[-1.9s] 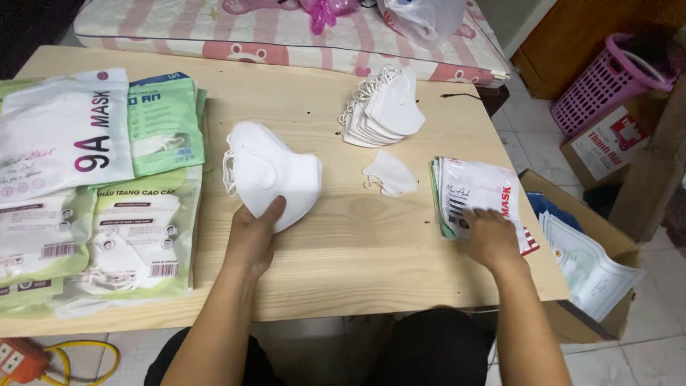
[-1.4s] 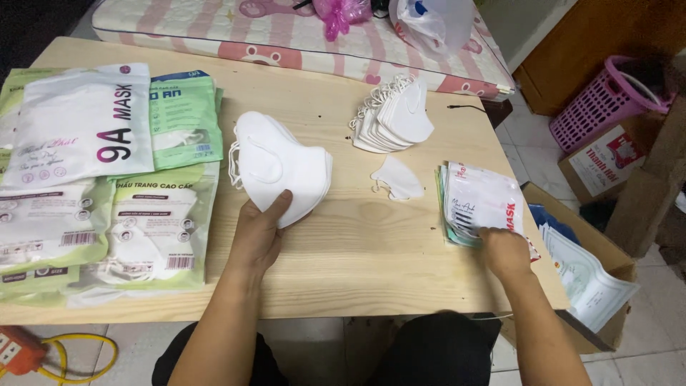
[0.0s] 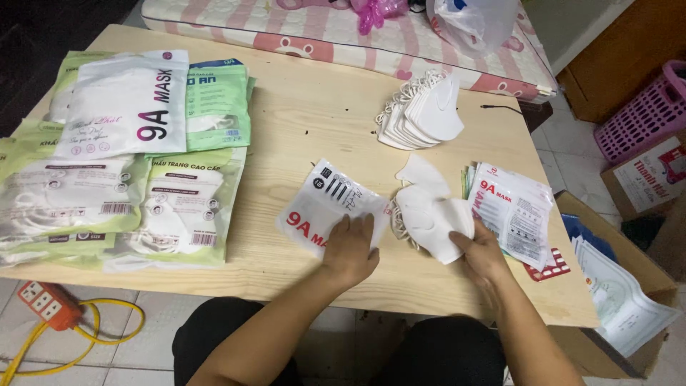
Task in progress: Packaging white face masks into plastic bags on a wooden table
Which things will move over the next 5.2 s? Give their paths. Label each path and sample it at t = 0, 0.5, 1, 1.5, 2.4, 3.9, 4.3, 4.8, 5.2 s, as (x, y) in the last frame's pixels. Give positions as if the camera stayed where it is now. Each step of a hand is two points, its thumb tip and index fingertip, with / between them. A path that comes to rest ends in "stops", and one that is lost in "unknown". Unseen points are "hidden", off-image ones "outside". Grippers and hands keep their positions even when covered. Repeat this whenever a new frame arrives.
stack of white face masks: (433, 221) (422, 224) (394, 241) (389, 238) hidden hidden hidden hidden hidden
white bag with red 9A MASK lettering: (332, 209) (322, 210) (311, 210) (333, 209) (339, 216) (365, 226) (345, 192) (107, 138) (86, 155)
left hand: (376, 250)/(368, 216) (360, 246)/(357, 227) (348, 235)/(344, 217) (357, 241)/(368, 211) (388, 254)/(384, 232) (325, 185)/(329, 183) (321, 207)/(297, 173) (265, 274)/(256, 253) (250, 219)/(234, 191)
right hand: (454, 232)/(459, 214) (445, 241)/(445, 220) (414, 251)/(413, 229) (394, 246)/(393, 229) (370, 241)/(372, 238) (391, 231)/(394, 222) (368, 202)/(368, 184) (141, 137)/(151, 128) (245, 157)/(239, 140)

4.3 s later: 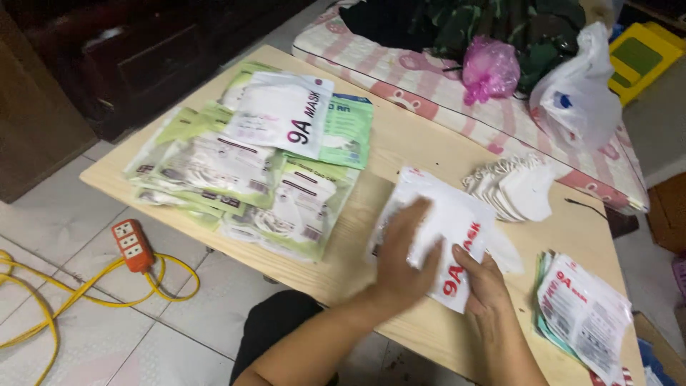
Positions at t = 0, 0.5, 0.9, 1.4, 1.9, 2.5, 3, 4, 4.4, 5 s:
white bag with red 9A MASK lettering: (434, 236) (271, 133) (250, 141) stops
thick bunch of white face masks: (520, 187) (520, 187) (520, 187) (520, 187) (513, 185) (586, 158) (475, 252) (499, 224) (526, 200) (557, 168)
left hand: (438, 240)/(426, 205) (429, 275)/(427, 256) (395, 230)/(392, 204) (408, 222)/(410, 210) (418, 233)/(420, 220) (422, 231)/(424, 217) (403, 221)/(403, 206) (426, 225)/(426, 217) (419, 226)/(418, 218) (417, 234)/(415, 227)
right hand: (453, 252)/(453, 236) (298, 139)/(303, 134) (358, 178)/(358, 163) (503, 222)/(527, 197) (497, 216)/(502, 186) (593, 182)/(612, 153) (468, 243)/(463, 209) (408, 287)/(410, 251) (422, 266)/(426, 235) (439, 259)/(456, 243)

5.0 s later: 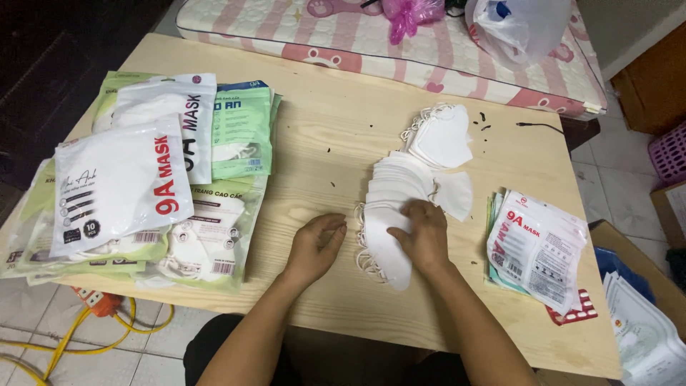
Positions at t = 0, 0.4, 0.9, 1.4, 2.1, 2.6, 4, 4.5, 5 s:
small stack of white face masks: (386, 252) (388, 246) (373, 256) (373, 256) (344, 241) (336, 237) (359, 255) (361, 261) (354, 253)
left hand: (343, 227)/(344, 217) (344, 227)/(343, 217) (346, 229)/(360, 228) (346, 226)/(360, 228) (331, 221)/(340, 216) (313, 211)/(323, 203) (337, 226)/(350, 221) (335, 220)/(347, 215) (340, 226)/(350, 219)
right hand: (388, 231)/(402, 209) (401, 226)/(409, 221) (396, 232)/(401, 226) (390, 235)/(395, 229) (397, 219)/(403, 207) (401, 219)/(409, 210) (387, 229)/(391, 225) (393, 230)/(396, 224) (386, 227)/(387, 220)

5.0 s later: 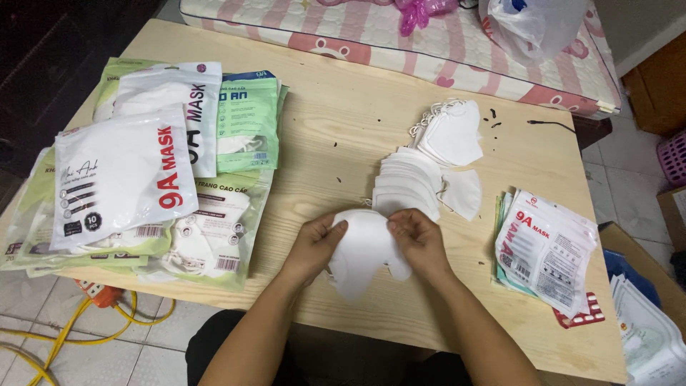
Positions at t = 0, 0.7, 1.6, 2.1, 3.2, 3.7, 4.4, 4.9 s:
small stack of white face masks: (359, 250) (339, 226) (354, 246) (337, 231) (350, 237) (353, 243) (348, 238) (344, 239)
left hand: (345, 223)/(355, 215) (323, 210)/(331, 197) (341, 222)/(352, 215) (319, 207)/(328, 196) (330, 215)/(337, 204) stops
right hand: (392, 224)/(393, 217) (418, 219)/(419, 211) (396, 215)/(400, 206) (417, 206)/(423, 200) (407, 208)/(418, 190) (415, 209)/(425, 193) (435, 201)/(444, 187) (421, 223)/(423, 205)

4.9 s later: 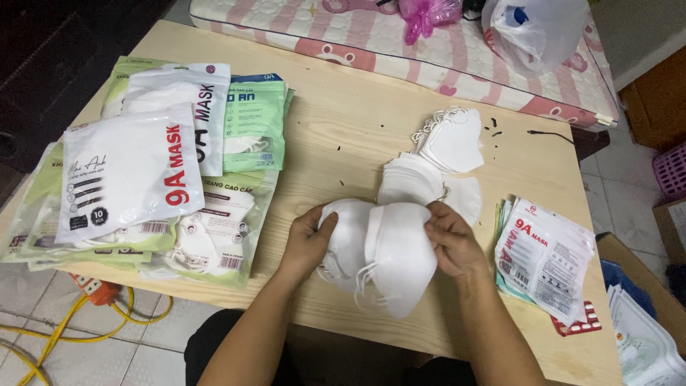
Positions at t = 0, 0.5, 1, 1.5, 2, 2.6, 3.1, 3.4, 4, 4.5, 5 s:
small stack of white face masks: (346, 240) (363, 250) (363, 251) (368, 255) (362, 250) (367, 250) (360, 245) (380, 250) stops
left hand: (334, 213)/(341, 205) (341, 212)/(351, 209) (350, 222)/(355, 221) (348, 217)/(356, 215) (347, 222)/(348, 194) (354, 231)/(364, 223) (351, 222)/(359, 217) (360, 201)/(376, 213) (360, 210)/(367, 218) (365, 214)/(371, 221) (364, 214)/(370, 219)
right hand: (423, 227)/(425, 209) (397, 223)/(401, 216) (393, 225)/(396, 217) (398, 227)/(399, 220) (405, 216)/(409, 208) (422, 216)/(428, 205) (470, 207)/(473, 195) (415, 226)/(415, 209) (429, 214)/(425, 208) (414, 211)/(415, 203) (411, 201)/(427, 184)

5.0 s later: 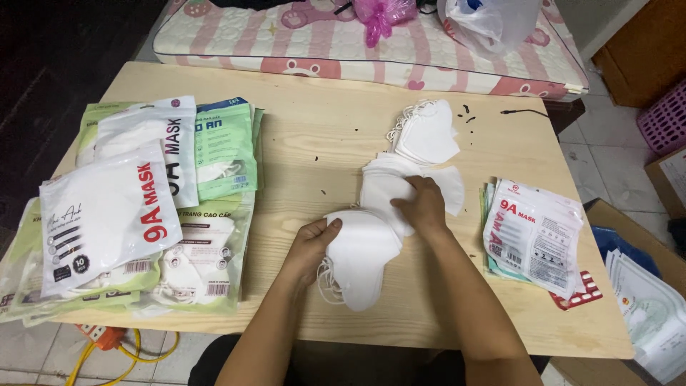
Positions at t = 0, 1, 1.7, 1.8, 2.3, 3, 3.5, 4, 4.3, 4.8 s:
small stack of white face masks: (360, 255) (391, 228) (333, 236) (334, 240) (355, 255) (347, 254) (349, 254) (335, 246) (333, 243) (322, 236)
left hand: (343, 220)/(351, 223) (365, 192)/(362, 185) (304, 207)/(313, 202) (310, 209)/(321, 206) (328, 219)/(337, 217) (336, 229)/(345, 223) (338, 229)/(346, 223) (315, 217)/(320, 210) (312, 216)/(317, 207) (304, 214)/(310, 202)
right hand: (393, 200)/(406, 180) (416, 204)/(420, 190) (410, 209)/(412, 195) (417, 198)/(417, 194) (383, 220)/(382, 215) (362, 230)/(368, 212) (364, 230)/(363, 213) (388, 225)/(404, 189) (404, 211)/(412, 195) (423, 203)/(425, 193)

